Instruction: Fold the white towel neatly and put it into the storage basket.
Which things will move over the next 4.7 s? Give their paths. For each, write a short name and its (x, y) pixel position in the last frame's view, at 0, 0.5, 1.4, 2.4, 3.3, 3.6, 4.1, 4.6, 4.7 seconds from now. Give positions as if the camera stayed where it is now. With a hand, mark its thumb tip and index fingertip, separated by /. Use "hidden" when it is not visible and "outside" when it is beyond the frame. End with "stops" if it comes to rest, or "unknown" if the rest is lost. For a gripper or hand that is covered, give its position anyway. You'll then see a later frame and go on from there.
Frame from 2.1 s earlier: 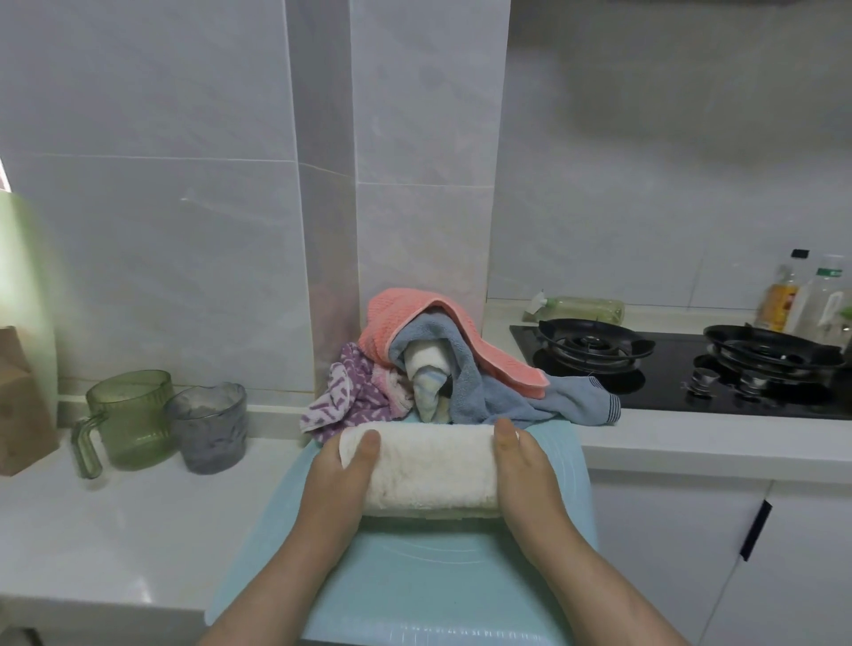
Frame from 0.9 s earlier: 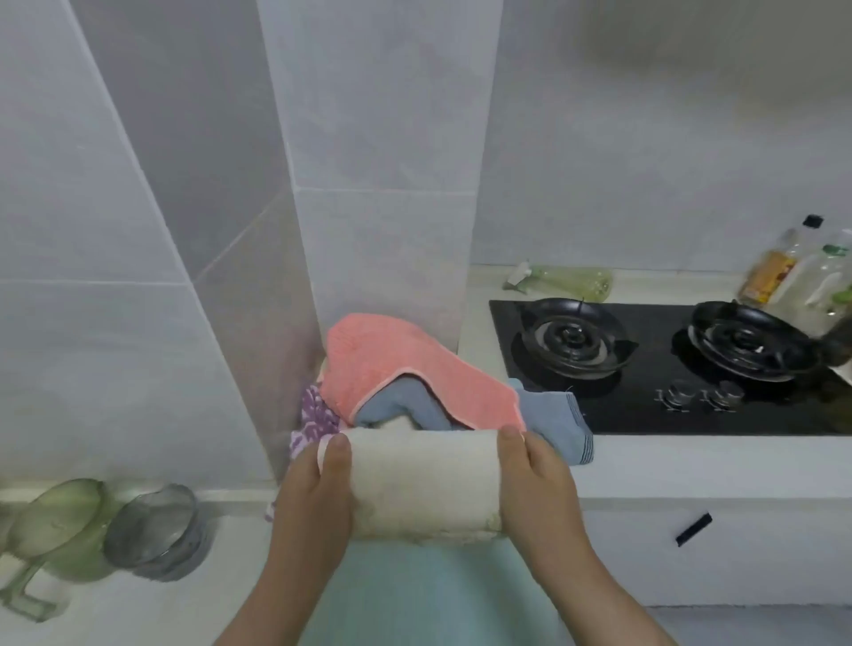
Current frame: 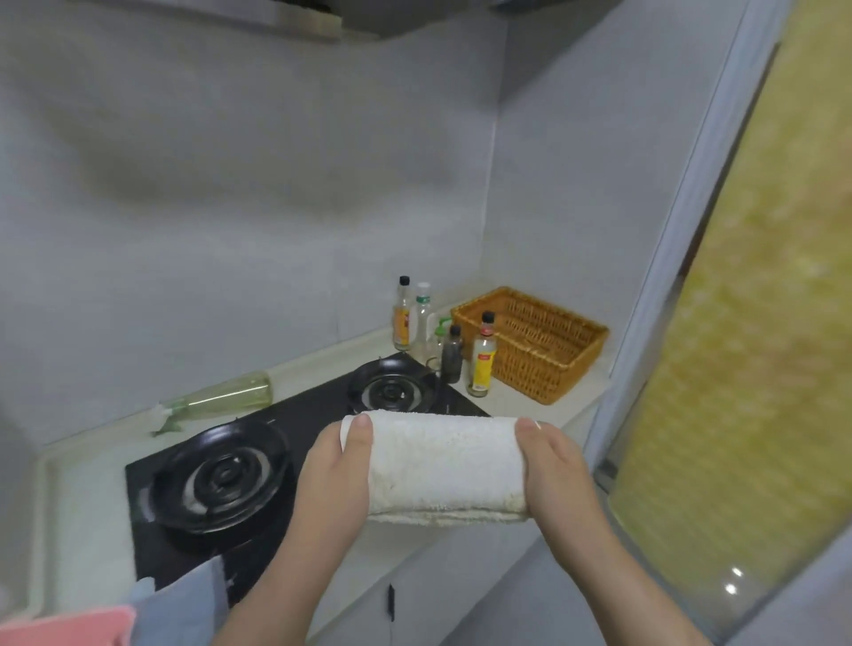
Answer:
white towel: (443, 466) (588, 353) (567, 268) (507, 312) (486, 332) stops
left hand: (357, 410)/(379, 421) (525, 313)/(540, 324) (533, 251)/(540, 258) (504, 307)/(500, 320) (479, 335)/(475, 353) (496, 321)/(490, 341) (489, 333)/(474, 326) (484, 343)/(467, 325) (484, 342)/(466, 327)
right hand: (527, 417)/(510, 442) (640, 328)/(623, 336) (588, 258)/(582, 258) (514, 305)/(512, 314) (496, 321)/(500, 327) (498, 318)/(497, 323) (500, 319)/(489, 316) (500, 328)/(491, 323) (500, 329)/(490, 325)

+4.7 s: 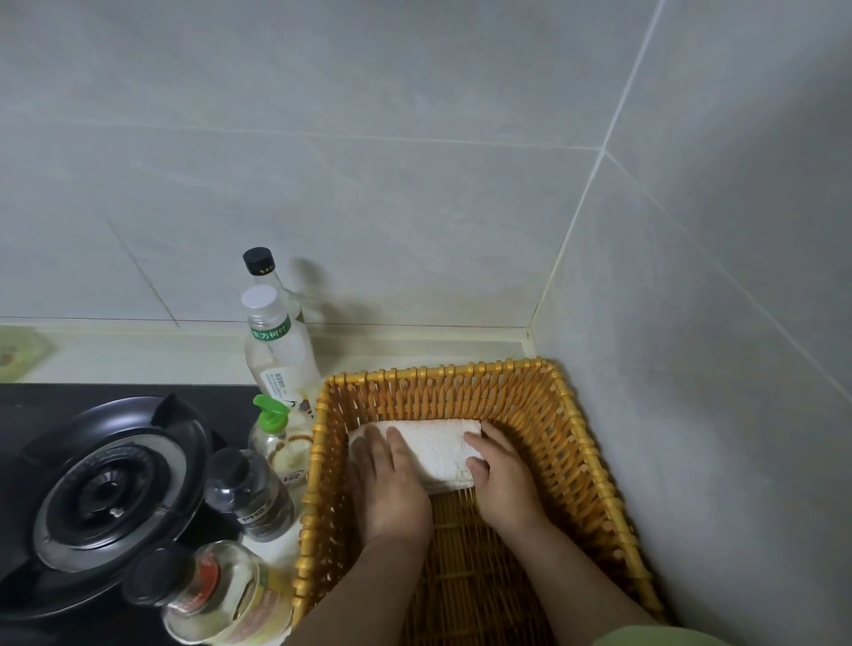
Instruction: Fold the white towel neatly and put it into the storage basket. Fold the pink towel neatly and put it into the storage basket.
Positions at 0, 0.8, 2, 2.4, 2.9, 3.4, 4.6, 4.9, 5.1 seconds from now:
left hand: (392, 477)/(377, 419) (384, 482)/(373, 420) (377, 383)/(396, 378) outside/(154, 459) unknown
right hand: (473, 458)/(467, 430) (478, 451)/(468, 423) (535, 417)/(523, 402) (511, 531)/(467, 497) unknown

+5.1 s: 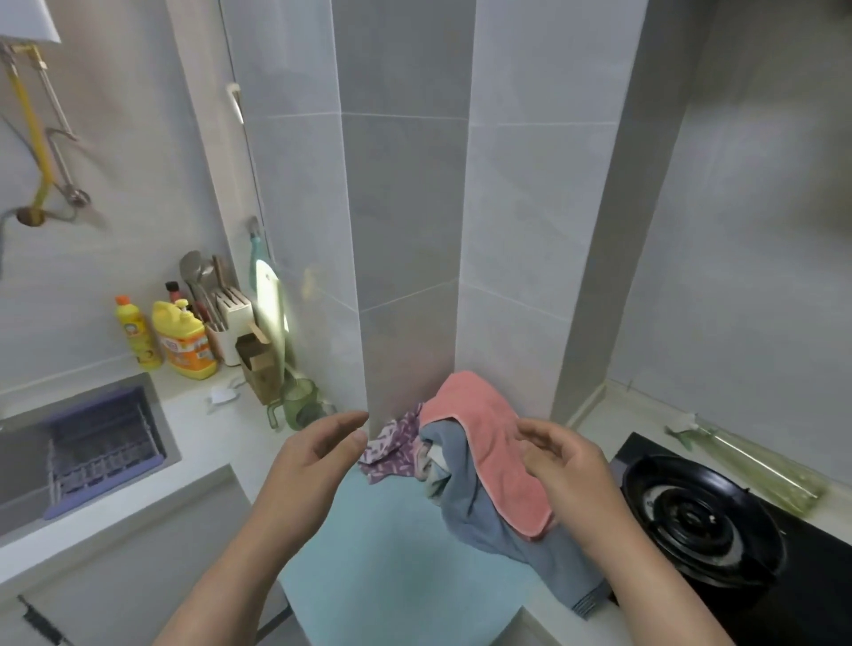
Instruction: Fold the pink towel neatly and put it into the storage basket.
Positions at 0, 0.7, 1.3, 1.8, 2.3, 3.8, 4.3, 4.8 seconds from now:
pink towel: (487, 433) (487, 433) (495, 433) (499, 419) (528, 415) (488, 359) (451, 359) (406, 389)
left hand: (361, 432)/(371, 408) (427, 386)/(441, 374) (434, 421)/(445, 413) (423, 403)/(419, 407) (443, 383)/(447, 387) (411, 343)/(413, 341) (367, 292)/(366, 303) (323, 321)/(317, 315)
right hand: (513, 445)/(510, 423) (497, 412)/(498, 393) (480, 453)/(485, 440) (505, 483)/(508, 486) (499, 442)/(519, 437) (446, 412)/(477, 392) (417, 382)/(416, 390) (408, 389)/(397, 383)

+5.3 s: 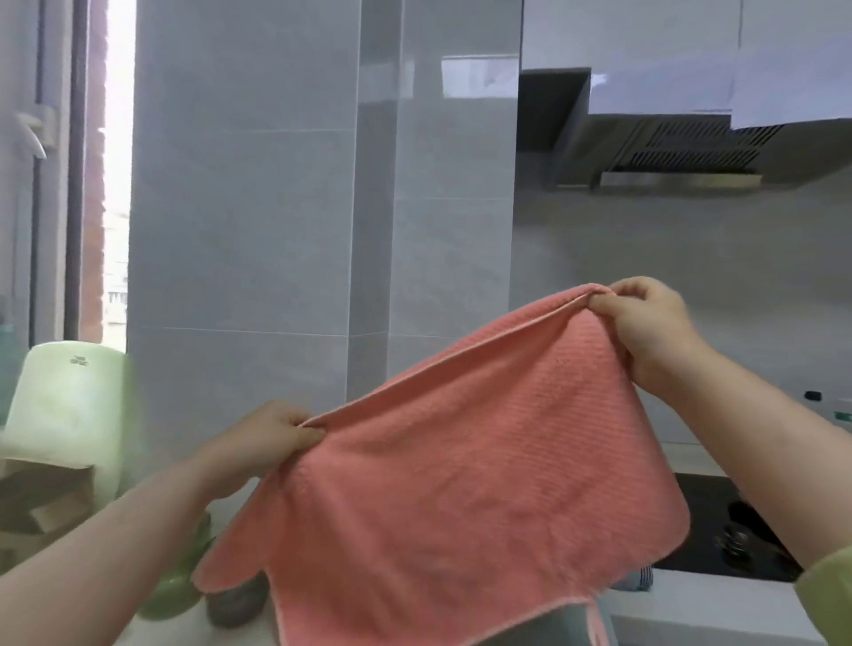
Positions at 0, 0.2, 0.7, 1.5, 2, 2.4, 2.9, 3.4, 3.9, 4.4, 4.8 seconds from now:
pink towel: (466, 480) (436, 503) (437, 497) outside outside outside outside outside outside (450, 588) (512, 549)
left hand: (322, 436)/(313, 452) (340, 388)/(340, 402) (364, 417)/(374, 418) outside (256, 572)/(272, 597) (394, 576)/(397, 563) outside/(398, 617) (404, 609)/(418, 590) (435, 598)/(450, 573) outside (336, 595)/(338, 590)
right hand: (588, 300)/(600, 294) (575, 320)/(583, 321) (581, 394)/(573, 382) outside/(568, 613) (650, 588)/(630, 585) (519, 626)/(492, 612) outside/(435, 624) (451, 594)/(445, 601) (450, 565)/(431, 543) (470, 459)/(462, 466) (551, 368)/(532, 367)

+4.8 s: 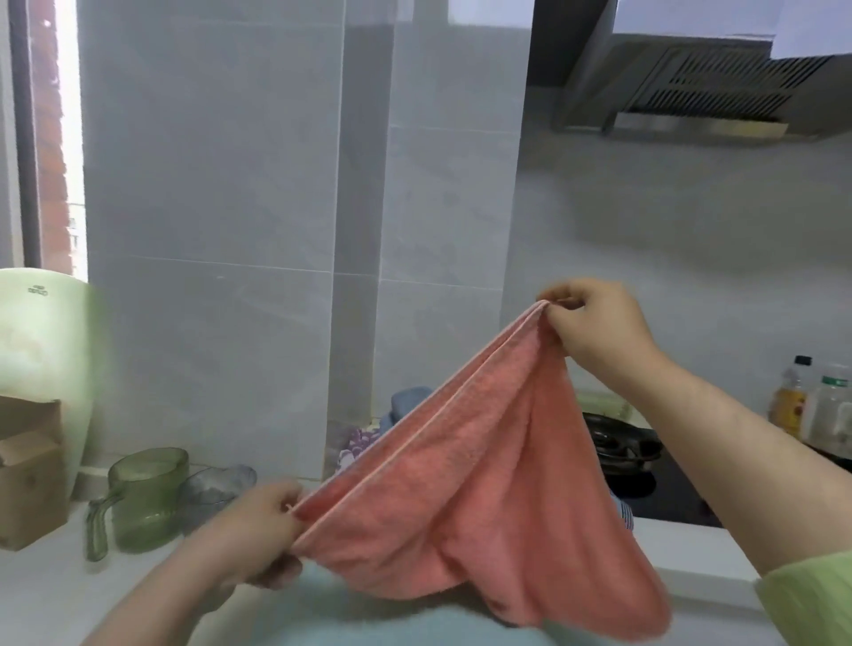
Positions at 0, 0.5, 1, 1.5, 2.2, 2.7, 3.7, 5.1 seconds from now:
pink towel: (499, 493) (434, 432) (454, 446) (427, 554) (422, 598) (425, 623) outside outside
left hand: (314, 532)/(317, 528) (301, 347)/(303, 322) (286, 271)/(300, 298) (315, 411)/(310, 430) (294, 477)/(308, 475) (294, 529)/(285, 523) (269, 631)/(270, 627) outside
right hand: (553, 310)/(533, 307) (592, 305)/(581, 308) (614, 297)/(611, 313) (555, 451)/(558, 464) (548, 492)/(539, 483) (559, 542)/(565, 542) outside outside

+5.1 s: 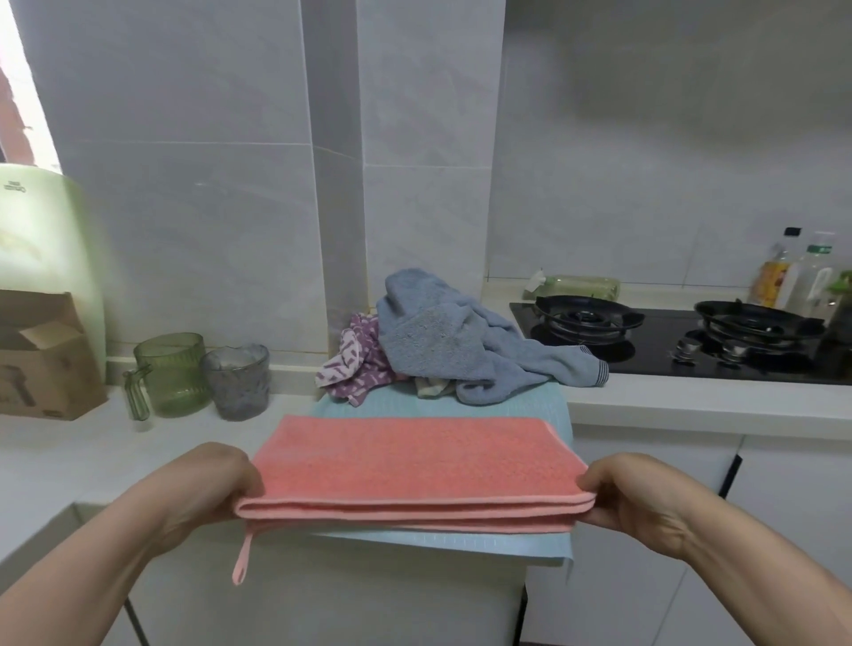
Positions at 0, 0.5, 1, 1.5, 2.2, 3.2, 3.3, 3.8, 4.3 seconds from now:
pink towel: (419, 469) (416, 473) (415, 471) (416, 452) (413, 456) (481, 437) (488, 437) (447, 446) (394, 457)
left hand: (244, 502)/(246, 492) (263, 483)/(261, 484) (304, 432)/(297, 434) (302, 407)/(287, 399) (362, 445)/(350, 396) (483, 472)/(461, 394) (494, 478)/(470, 398) (325, 413)/(320, 398) (283, 397)/(298, 407)
right hand: (583, 495)/(565, 488) (561, 502)/(564, 496) (529, 439)/(538, 442) (533, 412)/(542, 399) (469, 426)/(482, 406) (552, 359)/(543, 330) (554, 357)/(546, 328) (495, 341)/(483, 313) (353, 414)/(354, 408)

